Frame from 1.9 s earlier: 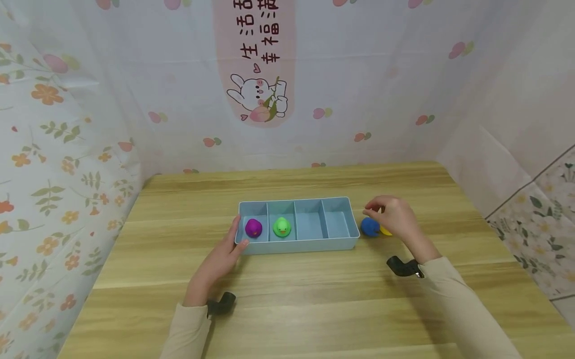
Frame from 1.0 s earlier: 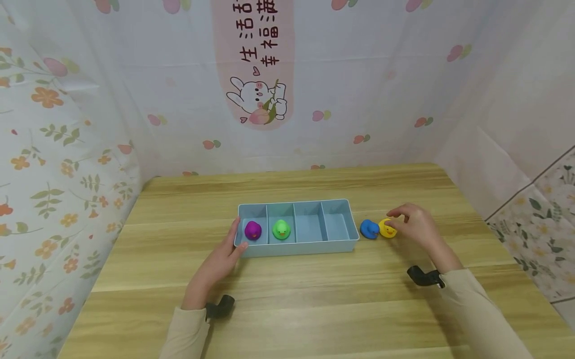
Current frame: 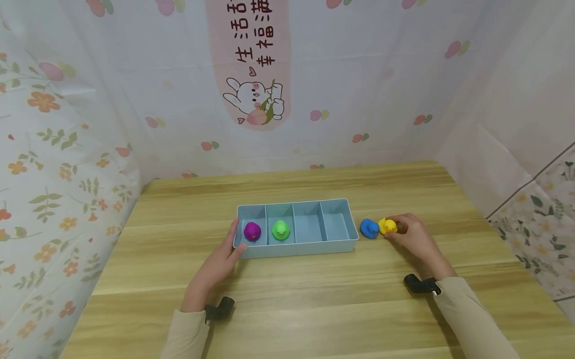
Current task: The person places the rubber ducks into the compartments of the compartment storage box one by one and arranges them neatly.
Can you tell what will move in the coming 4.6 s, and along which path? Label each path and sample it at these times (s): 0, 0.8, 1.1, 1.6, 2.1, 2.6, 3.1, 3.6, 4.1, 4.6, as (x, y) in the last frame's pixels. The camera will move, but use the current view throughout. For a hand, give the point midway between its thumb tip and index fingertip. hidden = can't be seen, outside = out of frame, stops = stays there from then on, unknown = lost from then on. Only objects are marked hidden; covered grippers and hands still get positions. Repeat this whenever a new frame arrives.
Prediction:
yellow rubber duck: (387, 226) (386, 216) (381, 210) (364, 207) (342, 207) (322, 213) (311, 219) (306, 228) stops
right hand: (392, 228) (391, 217) (386, 212) (368, 209) (346, 210) (325, 215) (314, 221) (309, 230) (309, 233) (311, 228)

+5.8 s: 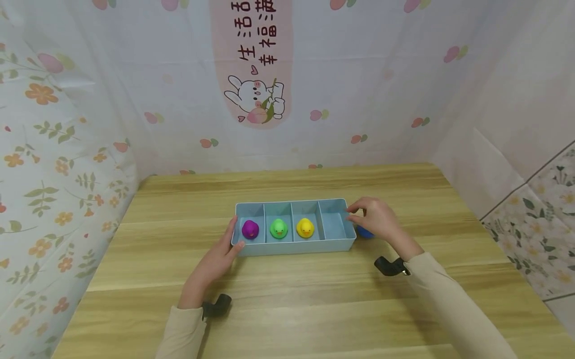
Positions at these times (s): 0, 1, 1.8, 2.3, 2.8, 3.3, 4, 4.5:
blue rubber duck: (366, 231) (367, 229) (367, 227) (367, 217) (362, 210) (349, 207) (335, 217) (332, 224)
right hand: (351, 216) (371, 227) (371, 228) (372, 219) (366, 212) (353, 210) (339, 221) (335, 225)

